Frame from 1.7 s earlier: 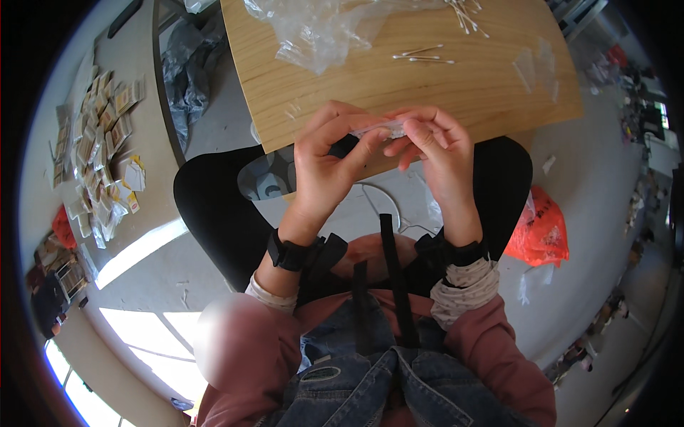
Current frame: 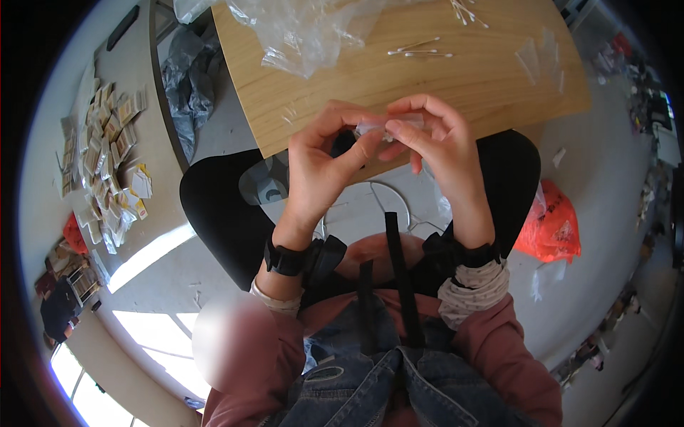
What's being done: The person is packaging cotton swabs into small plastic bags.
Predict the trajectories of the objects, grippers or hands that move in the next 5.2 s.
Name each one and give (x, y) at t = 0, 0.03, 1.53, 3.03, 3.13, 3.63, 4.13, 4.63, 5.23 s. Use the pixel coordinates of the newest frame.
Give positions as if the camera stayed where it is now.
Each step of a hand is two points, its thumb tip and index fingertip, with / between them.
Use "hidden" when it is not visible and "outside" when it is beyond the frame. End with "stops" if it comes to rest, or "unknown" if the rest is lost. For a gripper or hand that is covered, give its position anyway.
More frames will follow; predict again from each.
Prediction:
small bag of cotton swabs with yellow label: (385, 129) (384, 129) (381, 127) (393, 142) (391, 154) (389, 171) (390, 180) (406, 147) (410, 190)
left hand: (375, 135)/(377, 119) (375, 135)/(377, 120) (366, 131)/(365, 119) (390, 134)/(395, 120) (388, 138)/(394, 125) (378, 139)/(389, 137) (388, 144)/(391, 144) (385, 158)/(402, 134) (384, 218)/(398, 151)
right hand: (392, 121)/(392, 111) (389, 122)/(390, 112) (404, 122)/(394, 116) (412, 129)/(406, 119) (411, 131)/(405, 120) (407, 133)/(405, 128) (400, 139)/(404, 140) (452, 115)/(448, 122) (427, 152)/(399, 152)

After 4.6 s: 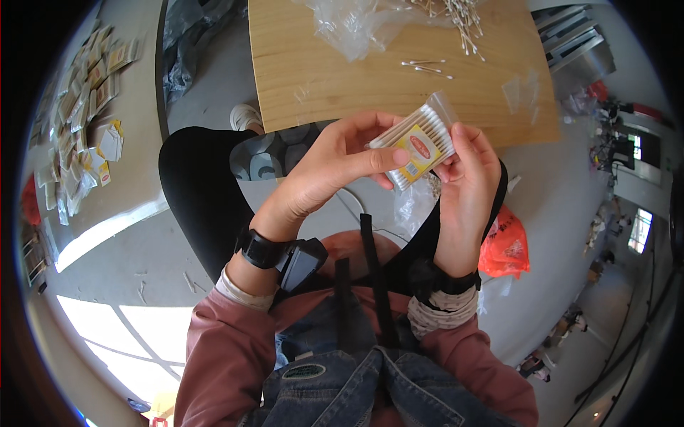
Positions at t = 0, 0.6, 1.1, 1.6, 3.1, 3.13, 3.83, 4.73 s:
small bag of cotton swabs with yellow label: (416, 143) (416, 181) (412, 182) (397, 140) (392, 120) (395, 117) (404, 118) (397, 135)
left hand: (410, 146)/(412, 132) (398, 201)/(421, 142) (392, 200)/(409, 147) (388, 144)/(380, 104) (407, 115)/(391, 66) (409, 114)/(393, 65) (396, 131)/(399, 107) (390, 130)/(399, 122)
right hand: (458, 124)/(451, 130) (428, 153)/(404, 148) (417, 153)/(398, 150) (429, 143)/(420, 148) (402, 127)/(407, 136) (404, 126)/(408, 135) (415, 123)/(424, 115) (411, 130)/(413, 122)

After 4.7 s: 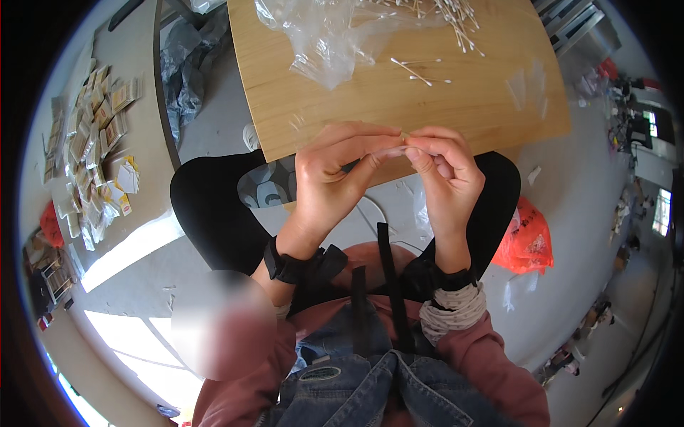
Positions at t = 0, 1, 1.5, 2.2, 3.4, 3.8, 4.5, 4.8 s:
small bag of cotton swabs with yellow label: (393, 153) (383, 161) (409, 174) (391, 160) (387, 155) (392, 152) (397, 145) (393, 169)
left hand: (386, 149)/(393, 140) (365, 134)/(368, 126) (383, 175)/(391, 154) (374, 161)/(381, 148) (374, 154)/(378, 143) (379, 155)/(387, 139) (385, 142)/(391, 132) (383, 151)/(385, 141)
right hand: (407, 146)/(409, 138) (370, 182)/(373, 150) (381, 189)/(379, 163) (402, 159)/(398, 138) (397, 150)/(390, 140) (406, 150)/(398, 134) (411, 143)/(406, 133) (407, 150)/(402, 138)

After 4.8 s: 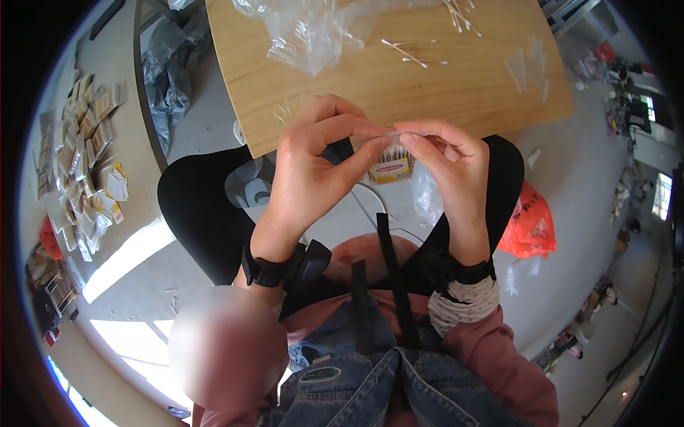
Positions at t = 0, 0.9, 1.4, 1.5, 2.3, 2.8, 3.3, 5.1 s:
small bag of cotton swabs with yellow label: (389, 159) (398, 149) (408, 150) (418, 156) (426, 160) (415, 155) stops
left hand: (377, 140)/(380, 129) (344, 138)/(346, 136) (362, 151)/(356, 143) (374, 162)/(367, 151) (394, 184)/(383, 160) (399, 190)/(385, 159) (396, 191)/(384, 155) (388, 170)/(378, 154)
right hand: (403, 138)/(398, 125) (456, 160)/(424, 123) (484, 143)/(434, 122) (473, 137)/(437, 130) (468, 140)/(456, 146) (469, 120)/(434, 145) (473, 125)/(447, 141) (436, 152)/(452, 145)

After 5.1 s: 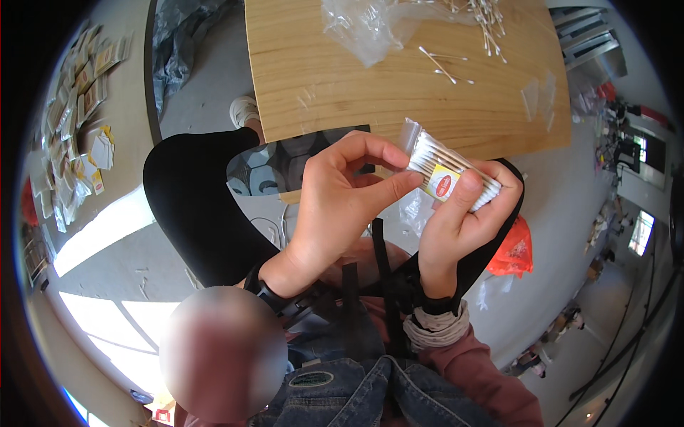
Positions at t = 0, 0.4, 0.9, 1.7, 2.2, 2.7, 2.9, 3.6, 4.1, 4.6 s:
small bag of cotton swabs with yellow label: (445, 171) (441, 168) (446, 168) (438, 171) (447, 169) (439, 169) (442, 166) (430, 159) (394, 150) (391, 146)
left hand: (413, 178)/(405, 161) (411, 187)/(406, 172) (411, 194)/(411, 178) (415, 176)/(393, 145) (417, 185)/(405, 159) (408, 180)/(394, 160) (411, 180)/(396, 158) (394, 166)/(388, 143) (391, 161)/(390, 166) (400, 175)/(394, 171)
right hand: (468, 170)/(479, 165) (478, 154)/(466, 155) (477, 150)/(469, 151) (473, 162)/(473, 157) (481, 163)/(482, 157) (467, 165)/(477, 158) (473, 161)/(478, 155) (484, 139)/(463, 142) (438, 123)/(453, 113) (417, 174)/(423, 164)

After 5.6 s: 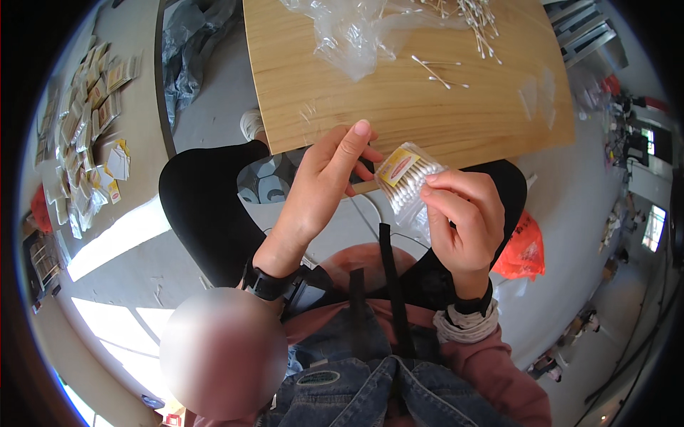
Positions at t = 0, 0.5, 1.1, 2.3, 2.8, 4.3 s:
small bag of cotton swabs with yellow label: (409, 179) (385, 194) (389, 184) (386, 181) (386, 180) (379, 176)
left hand: (350, 114)/(369, 135) (376, 132)/(367, 163) (377, 135)/(352, 151) (372, 129)/(360, 151) (370, 128)/(359, 151) (358, 118)/(359, 149)
right hand: (424, 191)/(428, 188) (407, 196)/(425, 191) (400, 204)/(410, 196) (403, 197)/(413, 192) (400, 196)/(413, 191) (406, 199)/(418, 183)

